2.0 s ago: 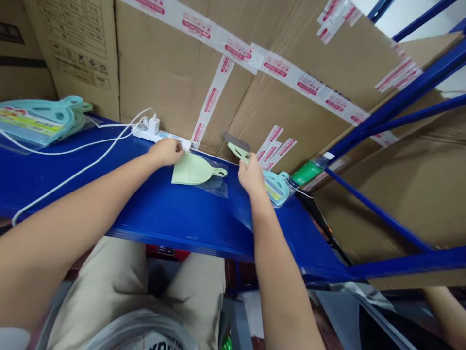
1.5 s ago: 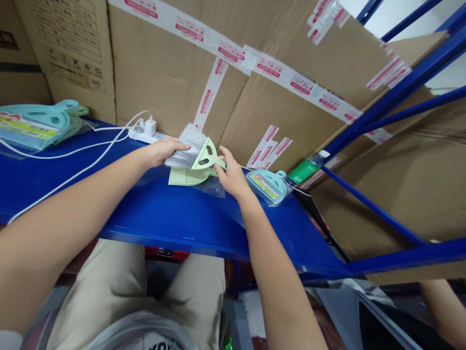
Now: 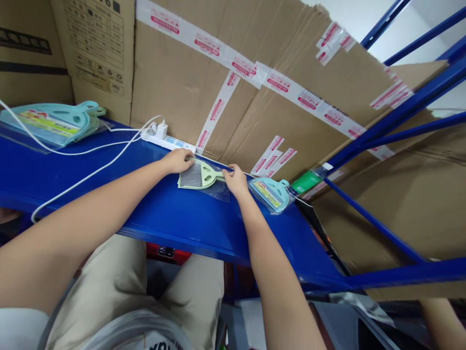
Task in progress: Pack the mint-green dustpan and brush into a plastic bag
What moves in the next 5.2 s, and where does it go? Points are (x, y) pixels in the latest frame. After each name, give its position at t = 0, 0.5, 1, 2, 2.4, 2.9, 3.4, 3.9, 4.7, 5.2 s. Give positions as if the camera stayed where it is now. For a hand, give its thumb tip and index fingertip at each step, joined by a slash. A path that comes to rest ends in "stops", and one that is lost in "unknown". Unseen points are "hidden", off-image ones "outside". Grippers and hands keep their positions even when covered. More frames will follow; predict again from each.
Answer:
mint-green dustpan: (198, 176) (199, 176) (202, 176) (210, 159) (209, 155) (176, 143) (176, 149) (194, 151) (202, 156) (214, 157)
mint-green hand brush: (202, 175) (203, 175) (204, 175) (212, 160) (211, 156) (178, 145) (179, 151) (195, 153) (204, 157) (217, 158)
clear plastic bag: (218, 193) (218, 193) (218, 193) (218, 193) (218, 193) (210, 181) (211, 180) (215, 170) (217, 171) (214, 160)
left hand: (192, 163)/(194, 162) (193, 165)/(193, 158) (196, 166)/(189, 154) (205, 150)/(206, 153) (207, 146)/(205, 148) (175, 140)/(173, 134) (175, 146)/(172, 141) (191, 146)/(191, 144) (197, 143)/(196, 147) (191, 149)/(185, 141)
right hand: (222, 171)/(225, 169) (222, 174)/(224, 173) (219, 170)/(226, 171) (229, 163)/(237, 161) (229, 160)/(234, 159) (223, 179)/(226, 179) (223, 180)/(224, 178) (232, 170)/(231, 161) (229, 166)/(235, 160) (241, 166)/(243, 164)

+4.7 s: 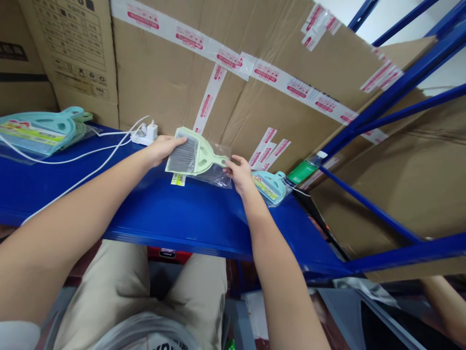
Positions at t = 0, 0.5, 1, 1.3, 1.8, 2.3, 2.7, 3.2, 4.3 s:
mint-green dustpan: (193, 155) (206, 154) (216, 157) (223, 163) (222, 171) (219, 177) (218, 177) (218, 178) (214, 179)
mint-green hand brush: (197, 156) (210, 155) (220, 158) (227, 164) (226, 172) (223, 176) (221, 178) (222, 178) (218, 179)
clear plastic bag: (210, 168) (205, 157) (209, 159) (216, 164) (214, 172) (214, 179) (212, 179) (213, 178) (208, 180)
yellow printed label card: (178, 179) (178, 179) (178, 179) (174, 176) (175, 178) (181, 180) (180, 181) (174, 182) (173, 171)
left hand: (188, 142)/(187, 145) (183, 148)/(176, 140) (182, 150)/(179, 148) (189, 174)/(183, 160) (191, 174)/(187, 160) (192, 173)/(189, 161) (192, 173)/(191, 162) (187, 176)/(184, 157) (189, 161)/(195, 159)
right hand: (223, 162)/(228, 156) (235, 161)/(237, 159) (244, 163)/(248, 161) (250, 167)/(253, 164) (248, 172)/(247, 168) (241, 178)/(239, 175) (240, 183)/(237, 179) (238, 183)/(236, 178) (241, 174)/(237, 173)

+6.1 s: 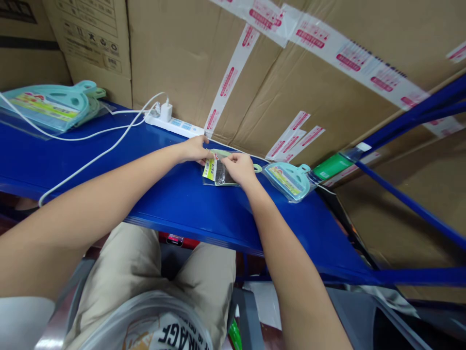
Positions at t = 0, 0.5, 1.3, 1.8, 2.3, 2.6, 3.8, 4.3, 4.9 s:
mint-green dustpan: (222, 163) (222, 163) (222, 163) (229, 168) (226, 168) (226, 169) (225, 170) (226, 171) (235, 172)
mint-green hand brush: (224, 172) (224, 172) (224, 172) (232, 169) (228, 169) (227, 170) (226, 172) (228, 173) (238, 173)
clear plastic bag: (221, 173) (220, 173) (219, 172) (225, 168) (221, 169) (220, 170) (219, 172) (221, 171) (230, 174)
yellow printed label card: (210, 168) (217, 167) (220, 170) (221, 168) (216, 169) (217, 170) (217, 172) (219, 171) (231, 172)
left hand: (216, 161)/(211, 144) (217, 158)/(213, 145) (221, 164)/(213, 148) (216, 164)/(216, 148) (214, 162)/(212, 143) (216, 164)/(214, 148) (213, 163)/(215, 144) (214, 171)/(218, 149) (217, 173)/(219, 160)
right hand: (221, 162)/(221, 166) (221, 161)/(222, 166) (220, 161)/(219, 167) (248, 162)/(247, 170) (242, 162)/(244, 173) (241, 162)/(244, 173) (241, 164)/(240, 174) (245, 166)/(245, 171) (260, 173)/(258, 168)

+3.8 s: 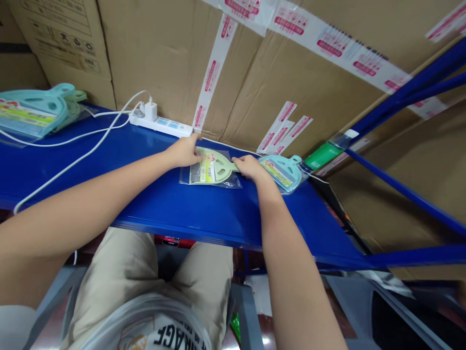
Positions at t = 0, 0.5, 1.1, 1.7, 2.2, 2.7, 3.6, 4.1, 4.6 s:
mint-green dustpan: (215, 167) (216, 167) (224, 168) (244, 176) (255, 178) (279, 176) stops
mint-green hand brush: (217, 169) (218, 169) (227, 169) (247, 176) (259, 177) (281, 175) stops
clear plastic bag: (210, 169) (211, 168) (220, 170) (238, 177) (249, 179) (275, 180) stops
yellow printed label card: (207, 169) (209, 168) (220, 168) (241, 176) (253, 178) (278, 179) stops
light-blue dustpan and brush set: (29, 112) (29, 112) (29, 112) (29, 112) (29, 112) (29, 112) (29, 112) (80, 98) (124, 86)
left hand: (201, 161)/(203, 142) (203, 169)/(206, 146) (205, 171)/(207, 157) (201, 316)/(210, 299) unknown
right hand: (231, 159)/(231, 170) (234, 161)/(235, 167) (251, 167)/(248, 162) (263, 172)/(259, 166) (277, 169)/(273, 165) (295, 160)/(293, 158) (220, 155)/(217, 155) (228, 152)/(223, 154) (230, 142)/(230, 150)

